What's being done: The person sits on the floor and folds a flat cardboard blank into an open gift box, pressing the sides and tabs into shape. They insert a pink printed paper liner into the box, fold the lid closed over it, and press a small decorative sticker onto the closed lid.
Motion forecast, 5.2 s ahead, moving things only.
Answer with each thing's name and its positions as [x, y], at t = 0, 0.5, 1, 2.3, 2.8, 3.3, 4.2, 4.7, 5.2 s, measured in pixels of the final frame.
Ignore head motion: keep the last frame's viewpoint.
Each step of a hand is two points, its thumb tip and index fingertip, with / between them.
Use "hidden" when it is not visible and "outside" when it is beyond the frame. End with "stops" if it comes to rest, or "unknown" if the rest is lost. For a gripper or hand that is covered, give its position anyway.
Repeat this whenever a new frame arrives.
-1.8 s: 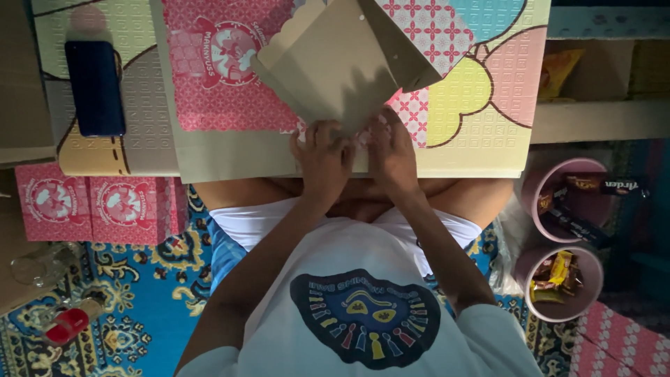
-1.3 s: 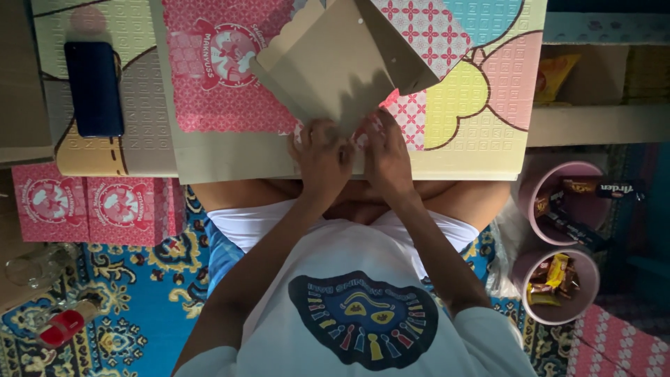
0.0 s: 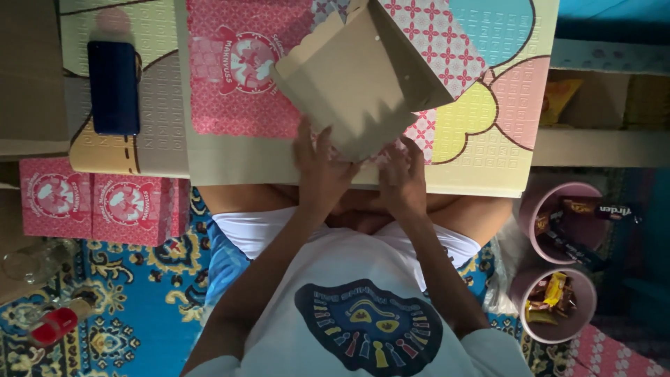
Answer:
pink cardboard gift box: [366, 75] [371, 77] [377, 72] hidden [352, 82] [345, 80] [332, 95] stops
left hand: [372, 162]/[332, 125] [362, 164]/[349, 128] [363, 169]/[349, 136] outside outside unknown
right hand: [381, 164]/[385, 148] [381, 165]/[385, 144] [406, 154]/[422, 124] unknown

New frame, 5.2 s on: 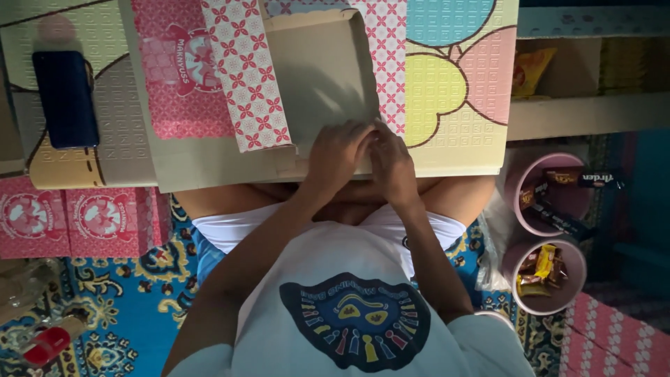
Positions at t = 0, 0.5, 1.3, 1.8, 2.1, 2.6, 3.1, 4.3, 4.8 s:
left hand: [369, 137]/[373, 126] [374, 129]/[372, 125] [370, 131]/[372, 130] [367, 132]/[369, 133] [366, 131]/[369, 132] [364, 132]/[367, 132] [362, 134]/[369, 137] [364, 143]/[363, 136] [361, 142]/[361, 141]
right hand: [372, 147]/[373, 124] [368, 148]/[381, 139] [372, 141]/[366, 147] [372, 141]/[368, 148] [371, 140]/[367, 149] [368, 139]/[366, 149] [368, 140]/[365, 149] [376, 143]/[370, 129] [372, 137]/[372, 134]

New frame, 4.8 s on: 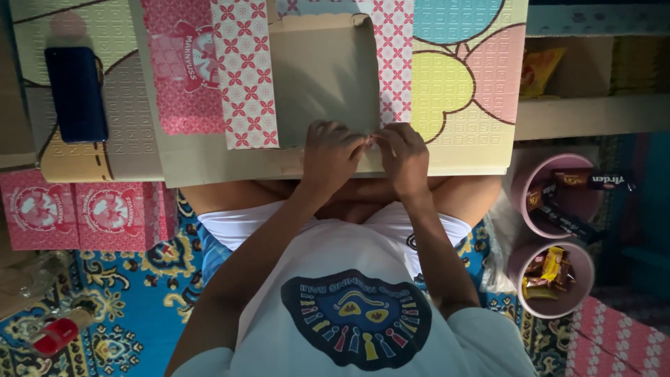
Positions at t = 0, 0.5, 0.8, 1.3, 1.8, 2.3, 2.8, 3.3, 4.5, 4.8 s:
pink cardboard gift box: [309, 79] [311, 78] [311, 78] [311, 79] [313, 81] [314, 81] [319, 78] [317, 83] [340, 73] [338, 71]
left hand: [363, 143]/[363, 141] [366, 140]/[365, 138] [365, 139]/[365, 139] [361, 142]/[364, 137] [359, 138]/[363, 133] [364, 131]/[369, 126] [352, 171]/[347, 146] [295, 128]/[230, 81] [320, 165]/[320, 160] [284, 117]/[275, 106]
right hand: [374, 137]/[374, 135] [375, 137]/[375, 136] [370, 138]/[373, 138] [378, 136]/[373, 140] [378, 137]/[371, 137] [376, 137]/[371, 136] [375, 133]/[392, 114] [387, 136]/[389, 119] [437, 4]/outside [404, 33]/outside

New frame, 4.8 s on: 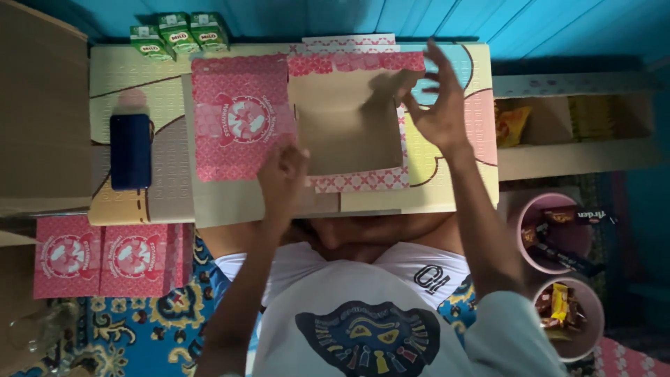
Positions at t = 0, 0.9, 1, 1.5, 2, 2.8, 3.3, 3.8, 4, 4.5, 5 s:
pink cardboard gift box: [349, 120] [347, 111] [347, 112] [348, 112] [351, 127] [349, 148] [348, 150] [348, 150] [349, 151] [348, 151] [343, 145]
left hand: [305, 157]/[298, 149] [292, 107]/[295, 101] [291, 108]/[295, 102] [290, 107]/[295, 103] [286, 110]/[292, 98] [314, 173]/[295, 164] [313, 175]/[295, 169] [313, 176]/[296, 172] [314, 177]/[297, 174] [313, 178]/[297, 174] [348, 181]/[338, 148]
right hand: [397, 93]/[427, 45] [393, 103]/[396, 94] [397, 104]/[397, 101] [400, 100]/[401, 105] [403, 107]/[404, 102] [401, 164]/[404, 156] [397, 167]/[403, 163] [397, 167]/[405, 164] [399, 168]/[406, 168] [394, 170]/[402, 166] [353, 175]/[358, 142]

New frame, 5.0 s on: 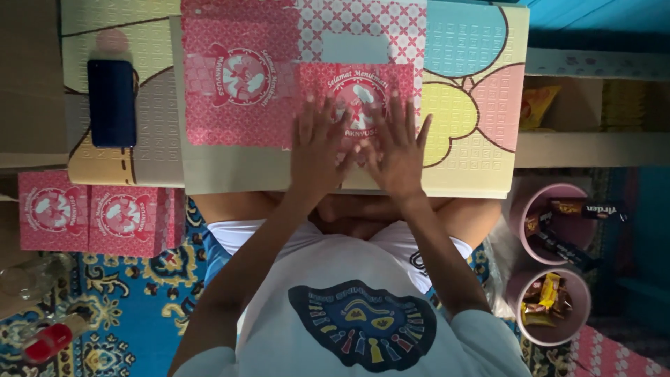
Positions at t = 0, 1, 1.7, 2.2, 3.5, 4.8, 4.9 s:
pink cardboard gift box: [356, 105] [356, 106] [206, 210] [133, 286] [89, 245] stops
dark blue smartphone: [112, 104] [112, 104] [112, 104] [112, 104] [108, 136] [293, 362] [291, 364]
left hand: [357, 146]/[349, 107] [340, 149]/[294, 98] [145, 276]/[123, 265] [115, 344]/[102, 344] [133, 146]/[100, 131] [284, 358]/[347, 270] [284, 357]/[346, 269]
right hand: [363, 140]/[372, 103] [353, 158]/[397, 95] [269, 245]/[262, 176] [278, 240]/[264, 219] [297, 216]/[289, 193] outside outside

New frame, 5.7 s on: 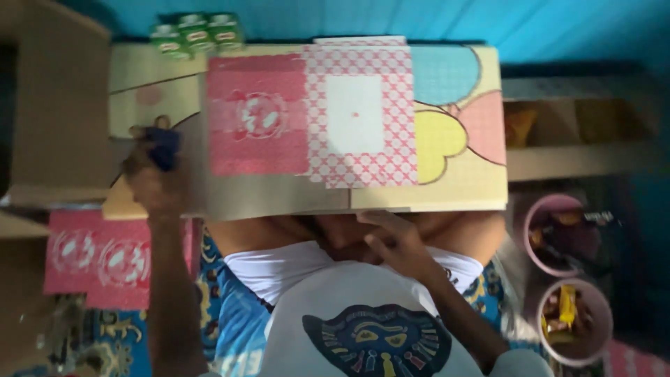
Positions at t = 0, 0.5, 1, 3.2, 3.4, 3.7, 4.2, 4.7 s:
dark blue smartphone: [161, 147] [149, 144] [139, 142] stops
flat pink cardboard box blank: [311, 115] [311, 115] [311, 115] [513, 86] [432, 51] [385, 117] [387, 118] [400, 136]
left hand: [177, 151]/[153, 139] [198, 138]/[175, 125] [240, 181]/[248, 162] [311, 178]/[292, 147] [309, 178]/[292, 150] [277, 167]/[270, 152] [323, 185]/[318, 161] [375, 239]/[368, 218]
right hand: [369, 237]/[362, 218] [406, 208]/[392, 198] [515, 186]/[479, 163] [597, 48]/[620, 68] [450, 73]/[447, 66] [266, 162]/[283, 159] [377, 200]/[382, 184] [385, 234]/[390, 224]

